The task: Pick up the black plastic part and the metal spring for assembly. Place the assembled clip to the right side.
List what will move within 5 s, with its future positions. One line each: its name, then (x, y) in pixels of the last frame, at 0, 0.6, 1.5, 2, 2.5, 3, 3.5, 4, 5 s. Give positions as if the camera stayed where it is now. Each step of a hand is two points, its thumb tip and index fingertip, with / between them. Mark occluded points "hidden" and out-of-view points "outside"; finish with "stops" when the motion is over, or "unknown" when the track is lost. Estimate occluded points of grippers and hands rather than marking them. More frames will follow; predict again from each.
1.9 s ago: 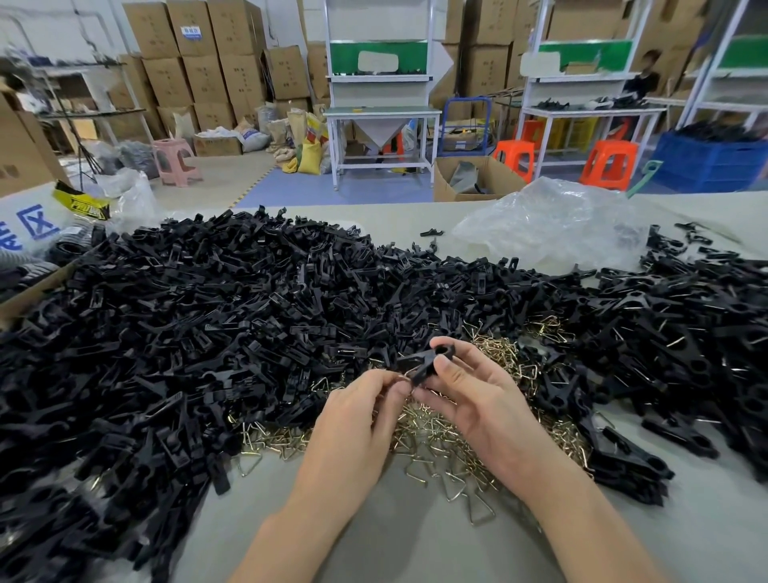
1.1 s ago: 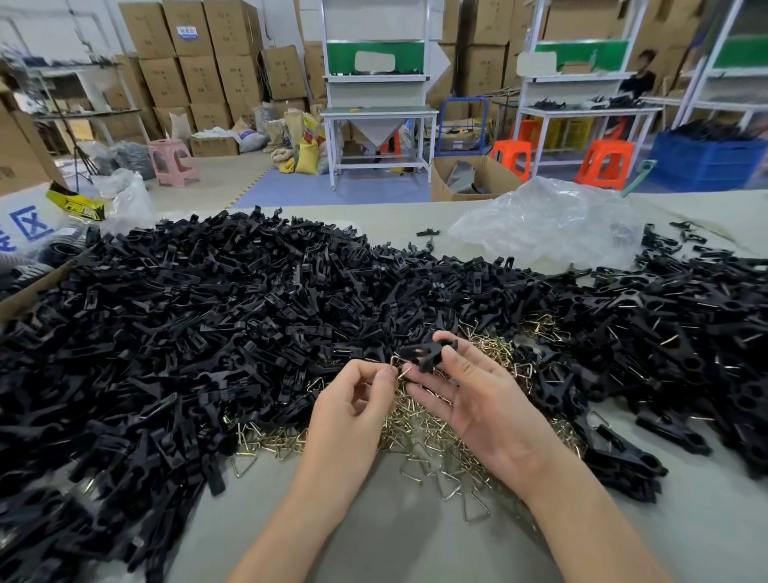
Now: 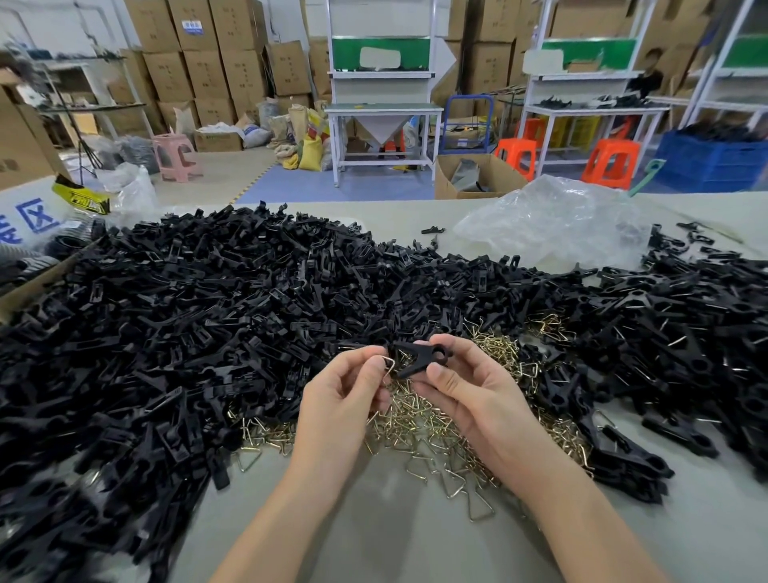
black plastic clip: (419, 358) (408, 366) (400, 384) (392, 405) (389, 413) (388, 416) (388, 418) (384, 417) (655, 215)
brass wire spring: (388, 364) (376, 350) hidden hidden hidden hidden hidden hidden hidden
left hand: (378, 359)/(389, 352) (370, 356)/(372, 354) (409, 381)/(417, 384) (411, 356)/(435, 410) (402, 357)/(430, 416) (383, 367)/(396, 449) (386, 378)/(430, 442) (397, 373)/(404, 443) (398, 380)/(448, 397)
right hand: (427, 371)/(424, 343) (412, 374)/(412, 347) (405, 395)/(397, 366) (391, 410)/(380, 383) (388, 415)/(378, 390) (392, 419)/(377, 395) (398, 416)/(376, 395) (400, 402)/(369, 390) (660, 235)/(606, 222)

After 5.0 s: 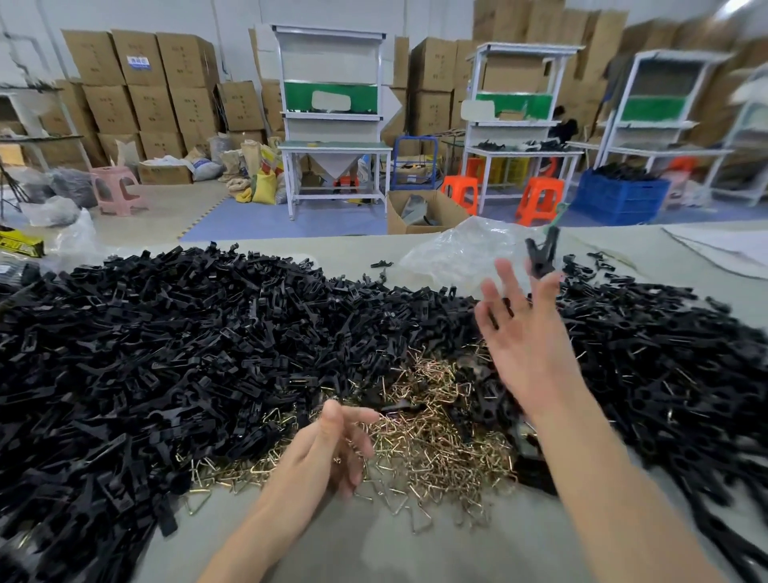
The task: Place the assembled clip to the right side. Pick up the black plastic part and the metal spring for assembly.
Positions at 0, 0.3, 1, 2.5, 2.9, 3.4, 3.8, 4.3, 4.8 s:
black plastic clip half: hidden hidden hidden hidden (317, 391) (332, 398) (327, 389) (337, 385) (339, 386)
left hand: (339, 405)/(388, 418) (343, 402)/(367, 399) (256, 420)/(253, 405) (270, 378)/(276, 367) (308, 391)/(333, 374) (324, 428)/(349, 379) (316, 383)/(337, 372) (329, 399)/(328, 372) (333, 394)/(333, 374)
right hand: (545, 271)/(510, 260) (466, 302)/(450, 290) (340, 422)/(320, 412) (368, 382)/(355, 379) (369, 383)/(357, 361) (365, 396)/(358, 366) (364, 393)/(356, 369) (358, 396)/(350, 370) (353, 398)/(345, 373)

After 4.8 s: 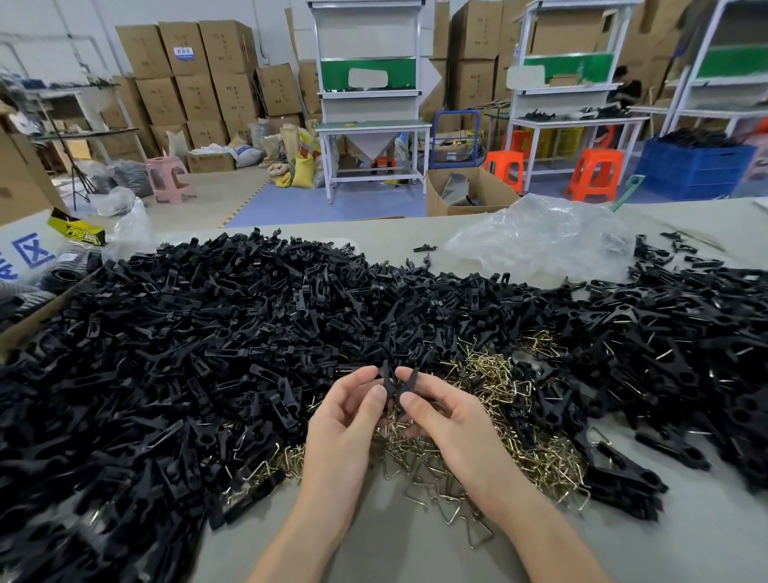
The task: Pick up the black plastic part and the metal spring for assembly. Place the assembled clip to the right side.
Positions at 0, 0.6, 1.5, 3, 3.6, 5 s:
black plastic clip half: (408, 385) (408, 387) (437, 371) (406, 397) (377, 446) (613, 247)
black plastic clip half: (388, 382) (394, 384) (432, 368) (402, 391) (368, 427) (613, 238)
left hand: (381, 390)/(381, 369) (388, 395)/(399, 380) (397, 404)/(404, 401) (388, 397)/(385, 419) (408, 407)/(402, 459) (372, 388)/(413, 395)
right hand: (402, 395)/(395, 369) (400, 397)/(387, 376) (431, 375)/(425, 358) (405, 409)/(393, 375) (383, 435)/(358, 423) (618, 233)/(581, 229)

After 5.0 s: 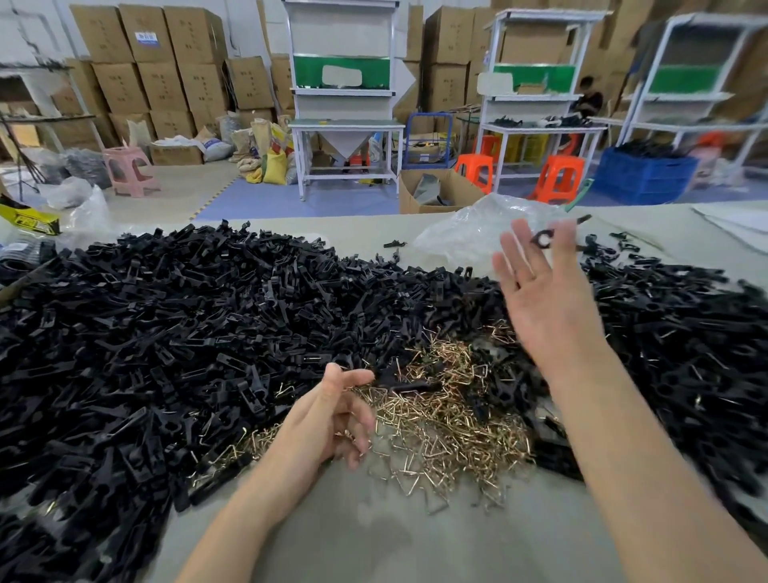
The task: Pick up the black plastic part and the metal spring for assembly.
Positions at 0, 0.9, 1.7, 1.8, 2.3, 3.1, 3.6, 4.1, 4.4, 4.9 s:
black plastic clip half: hidden hidden (393, 366) (398, 366) (402, 369) (389, 374) (377, 382) (376, 381) (378, 381) (383, 380)
black plastic clip half: hidden hidden (362, 377) (340, 371) (350, 369) (355, 365) (360, 371) (362, 373) (364, 373) (371, 375)
left hand: (337, 367)/(378, 376) (319, 389)/(308, 360) (358, 378)/(367, 359) (341, 375)/(350, 359) (340, 375)/(346, 350) (350, 373)/(350, 365) (358, 384)/(362, 365) (360, 384)/(362, 367) (358, 385)/(362, 368) (364, 392)/(371, 368)
right hand: (560, 225)/(531, 222) (385, 394)/(371, 376) (397, 370)/(386, 360) (407, 366)/(395, 355) (403, 371)/(406, 332) (388, 376)/(382, 352) (376, 388)/(370, 356) (376, 386)/(373, 352) stops

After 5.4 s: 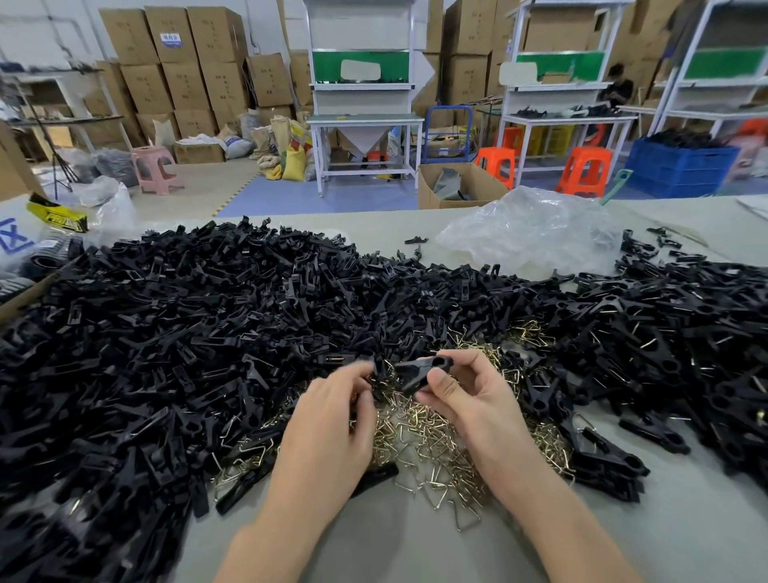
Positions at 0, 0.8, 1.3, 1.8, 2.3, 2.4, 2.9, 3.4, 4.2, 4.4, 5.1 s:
black plastic clip half: (424, 374) (422, 371) (409, 381) (405, 384) (411, 378) (415, 377) (416, 376) (412, 373) (405, 384) stops
black plastic clip half: (418, 365) (416, 362) (403, 373) (398, 375) (404, 369) (408, 367) (409, 368) (408, 365) (402, 376) stops
brass wire spring: hidden hidden (371, 384) (383, 389) (388, 388) (390, 388) (397, 393) (377, 369) (382, 374) (382, 373) hidden
left hand: (372, 398)/(379, 372) (379, 397)/(376, 400) (357, 379)/(370, 364) (377, 386)/(394, 372) (388, 390)/(398, 384) (390, 391)/(402, 386) (396, 404)/(396, 351) (366, 371)/(378, 369) (379, 379)/(381, 400) (389, 379)/(380, 397) (393, 379)/(412, 379)
right hand: (429, 377)/(430, 359) (424, 375)/(422, 350) (416, 384)/(410, 359) (411, 387)/(400, 362) (420, 378)/(406, 355) (425, 375)/(408, 355) (430, 373)/(415, 356) (421, 385)/(415, 358) (407, 399)/(405, 370) stops

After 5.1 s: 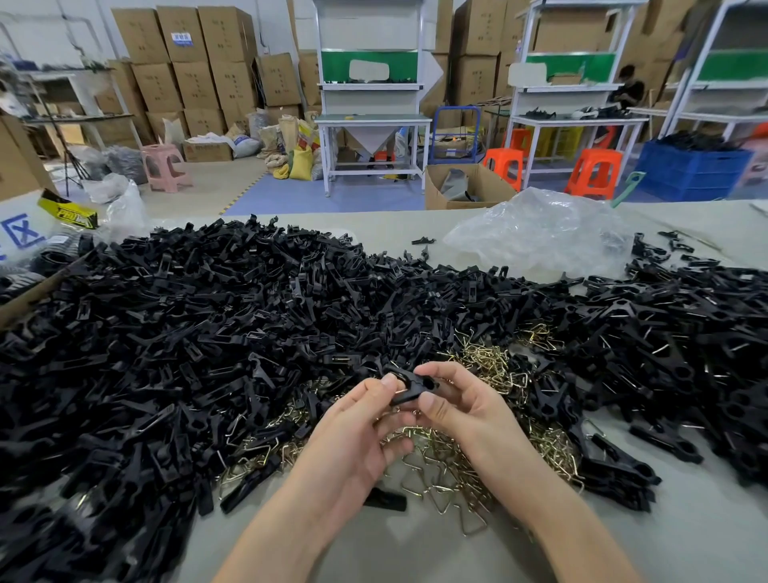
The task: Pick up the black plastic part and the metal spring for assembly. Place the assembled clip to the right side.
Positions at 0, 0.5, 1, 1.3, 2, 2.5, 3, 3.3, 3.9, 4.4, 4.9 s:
black plastic clip half: (410, 389) (385, 432) (386, 431) (420, 403) (491, 344) hidden hidden hidden hidden hidden hidden
black plastic clip half: (407, 379) (365, 415) (355, 417) (368, 412) (490, 339) hidden hidden hidden hidden hidden hidden
black plastic clip half: hidden hidden hidden hidden hidden hidden hidden hidden (391, 407) (401, 379) (425, 384)
left hand: (401, 381)/(420, 381) (421, 402)/(422, 405) (394, 376)/(394, 442) (405, 390)/(388, 447) (406, 405)/(404, 411) (322, 396)/(294, 366) (350, 383)/(351, 374) (370, 377)/(379, 360) (371, 386)/(375, 354) (363, 373)/(361, 355) (370, 376)/(378, 374)
right hand: (415, 396)/(410, 372) (394, 428)/(381, 399) (383, 443)/(367, 392) (379, 432)/(365, 388) (512, 320)/(476, 326) (398, 357)/(399, 320) (373, 398)/(367, 358) (373, 394)/(362, 377) (392, 383)/(394, 377) (383, 398)/(380, 364) (414, 362)/(392, 380)

